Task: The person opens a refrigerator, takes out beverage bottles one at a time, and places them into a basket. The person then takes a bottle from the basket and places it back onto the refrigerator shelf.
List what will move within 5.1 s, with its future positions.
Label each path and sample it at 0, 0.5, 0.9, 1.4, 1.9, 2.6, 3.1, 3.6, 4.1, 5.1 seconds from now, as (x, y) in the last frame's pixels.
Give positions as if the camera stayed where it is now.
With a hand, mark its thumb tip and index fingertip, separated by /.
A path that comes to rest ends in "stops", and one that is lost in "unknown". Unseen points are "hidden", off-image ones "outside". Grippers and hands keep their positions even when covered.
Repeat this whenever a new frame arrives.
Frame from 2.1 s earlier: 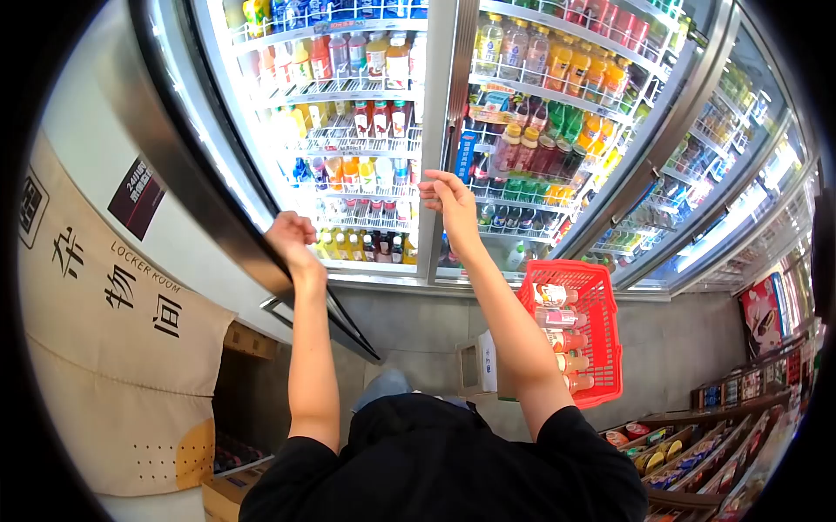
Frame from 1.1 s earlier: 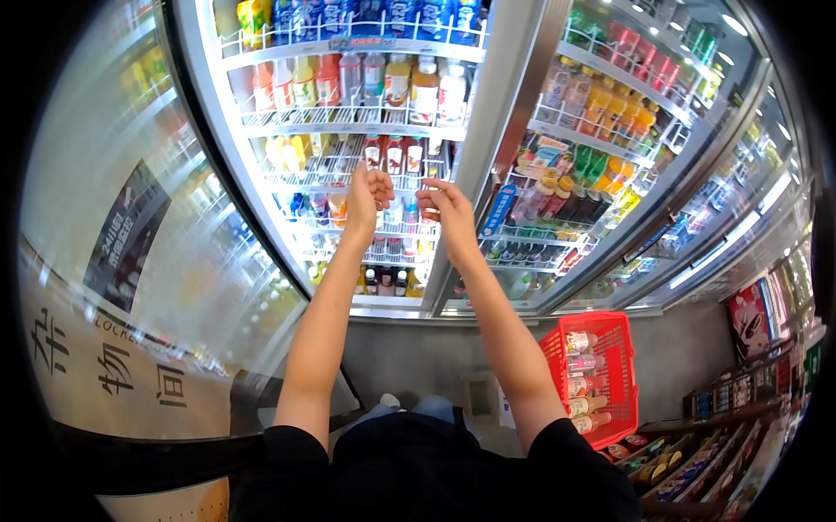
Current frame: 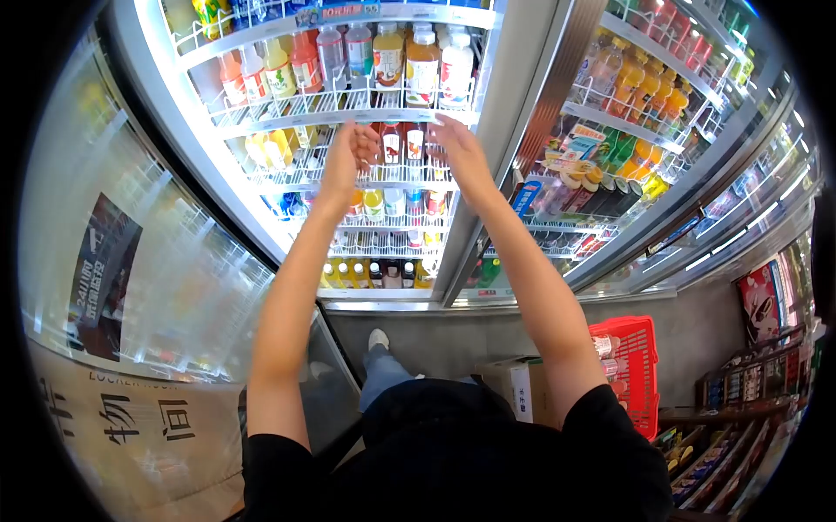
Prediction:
amber tea bottle with white and yellow label: (421, 67) (419, 72) (420, 72) (416, 64) (413, 83) (472, 199) (528, 296) (547, 377) (616, 412) (609, 427)
left hand: (348, 122)/(373, 138) (367, 80)/(387, 84) (398, 60)/(409, 66) (402, 71)/(409, 60) (403, 92)/(390, 64) (468, 214)/(454, 178) (521, 314)/(518, 282) (544, 397)/(547, 371) (624, 427)/(628, 410) (620, 430)/(613, 428)
right hand: (440, 131)/(435, 119) (433, 80)/(426, 68) (432, 80)/(430, 72) (434, 78)/(430, 62) (442, 91)/(439, 71) (491, 237)/(496, 205) (540, 341)/(565, 302) (551, 418)/(577, 394) (623, 444)/(642, 431) (616, 436)/(630, 440)

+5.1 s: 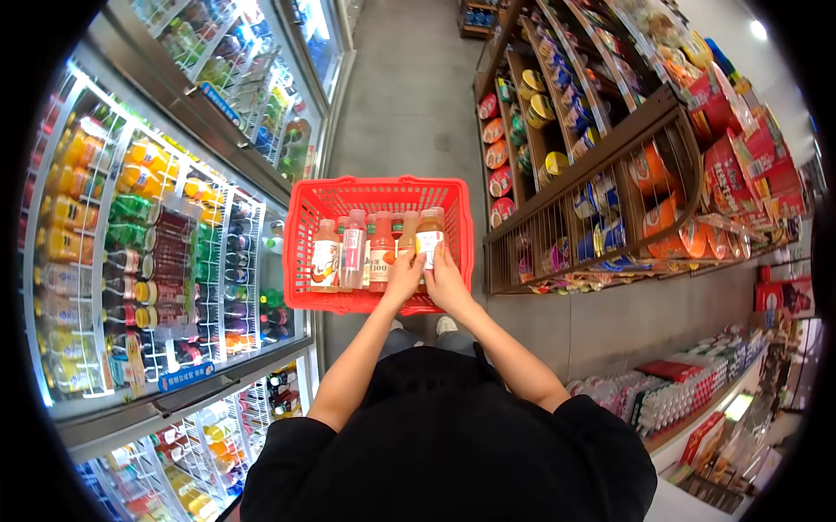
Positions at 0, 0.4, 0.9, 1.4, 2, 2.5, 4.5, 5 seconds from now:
amber tea bottle with white and yellow label: (428, 241) (423, 248) (419, 256) (423, 249) stops
left hand: (423, 256)/(421, 258) (418, 259)/(414, 256) (386, 256)/(383, 245) (271, 383)/(265, 371) (176, 457)/(179, 442) (158, 438)/(177, 445) outside outside
right hand: (427, 270)/(442, 243) (426, 270)/(435, 247) (424, 263)/(420, 245) (316, 323)/(301, 315) (195, 424)/(191, 422) (197, 440)/(196, 439) (249, 494)/(245, 496) outside

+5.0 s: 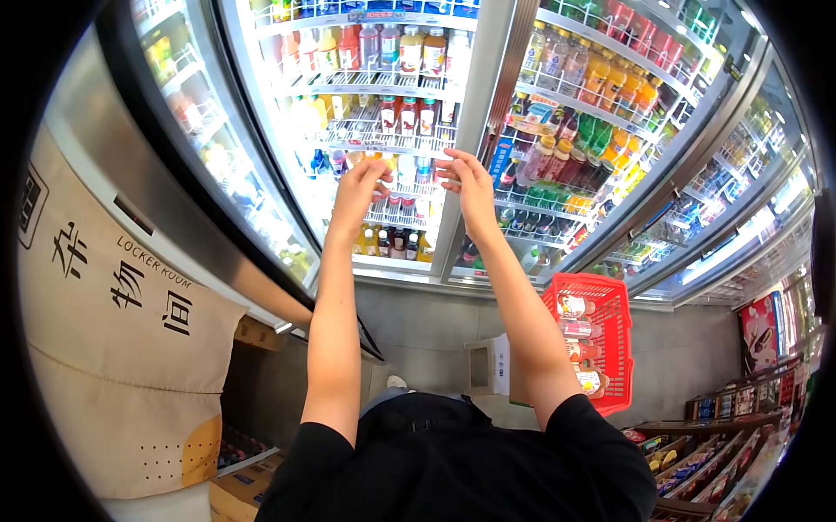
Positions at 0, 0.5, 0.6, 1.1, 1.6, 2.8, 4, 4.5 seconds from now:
pale tea bottle with white and pink label: (457, 57) (457, 57) (457, 57) (457, 57) (457, 57) (452, 63) (425, 75) (428, 121)
left hand: (381, 163)/(388, 173) (322, 132)/(330, 143) (332, 126)/(341, 138) (365, 92)/(373, 101) (400, 72)/(407, 77) (429, 44)/(444, 56) (416, 77)/(414, 63) (415, 121)/(416, 113)
right hand: (458, 160)/(445, 153) (428, 148)/(418, 142) (428, 147)/(419, 141) (430, 108)/(424, 103) (440, 77)/(444, 70) (454, 69)/(468, 60) (427, 76)/(442, 64) (438, 125)/(448, 114)

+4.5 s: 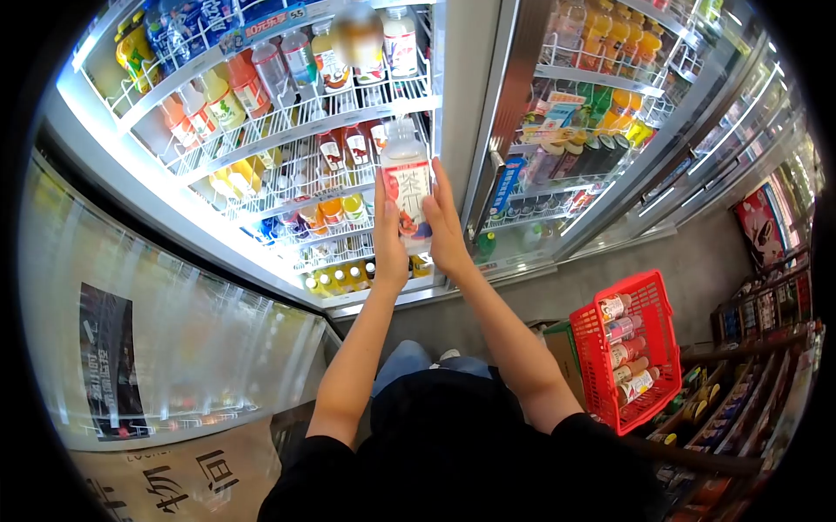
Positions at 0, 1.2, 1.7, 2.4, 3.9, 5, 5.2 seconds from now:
pale tea bottle with white and pink label: (408, 187) (547, 351) (628, 359) (639, 334) (635, 321) (627, 324) (627, 324)
left hand: (389, 202)/(382, 174) (547, 360)/(548, 334) (640, 370)/(640, 350) (651, 336)/(647, 325) (650, 309)/(651, 304) (489, 319)/(494, 299) (470, 252)/(469, 237)
right hand: (429, 198)/(434, 164) (567, 372)/(577, 347) (644, 381)/(649, 364) (656, 346)/(660, 339) (656, 333)/(662, 325) (604, 316)/(583, 301) (594, 297)/(568, 286)

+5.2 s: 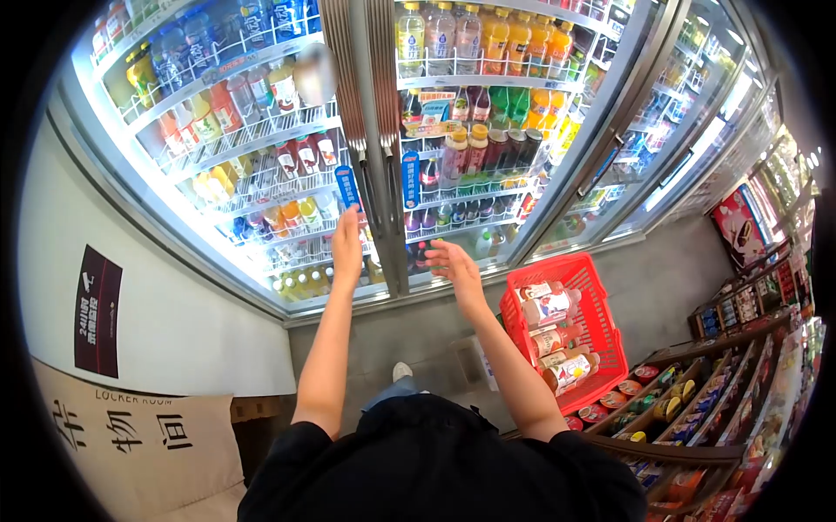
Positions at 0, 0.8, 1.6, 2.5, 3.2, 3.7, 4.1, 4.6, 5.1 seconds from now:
glass refrigerator door with steel frame: (235, 150) (250, 151) (246, 176) (216, 187) (111, 263) (93, 324) stops
left hand: (350, 214)/(359, 209) (364, 150)/(362, 179) (351, 237)/(357, 267) (335, 242)/(326, 230) (212, 368)/(193, 371) (155, 193)/(160, 189) (135, 189)/(141, 189) (119, 141)/(129, 136) (111, 94)/(123, 85)
right hand: (456, 248)/(436, 242) (436, 230)/(419, 228) (453, 271)/(431, 268) (433, 273)/(405, 271) (295, 262)/(277, 262) (208, 182)/(198, 188) (169, 148)/(163, 155) (161, 101)/(157, 105) (139, 74)/(143, 71)

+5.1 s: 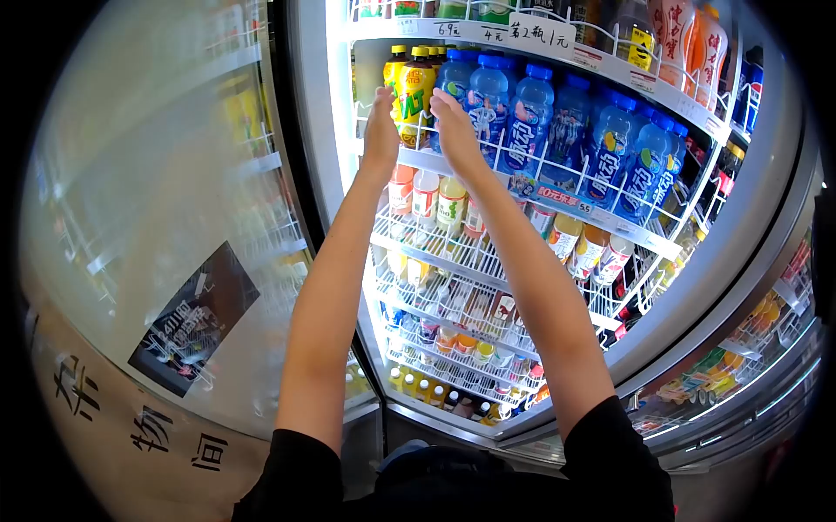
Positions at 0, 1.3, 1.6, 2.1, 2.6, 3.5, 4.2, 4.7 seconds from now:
yellow Vita lemon tea bottle: (415, 99) (420, 87) (437, 122) (461, 223) (613, 388) outside outside outside
left hand: (380, 90)/(395, 90) (382, 85)/(390, 65) (410, 128)/(408, 92) (432, 224)/(442, 184) (617, 424)/(629, 375) outside outside outside/(652, 517)
right hand: (436, 100)/(434, 96) (417, 120)/(430, 90) (445, 150)/(454, 124) (479, 250)/(485, 212) (627, 441)/(640, 403) outside outside outside

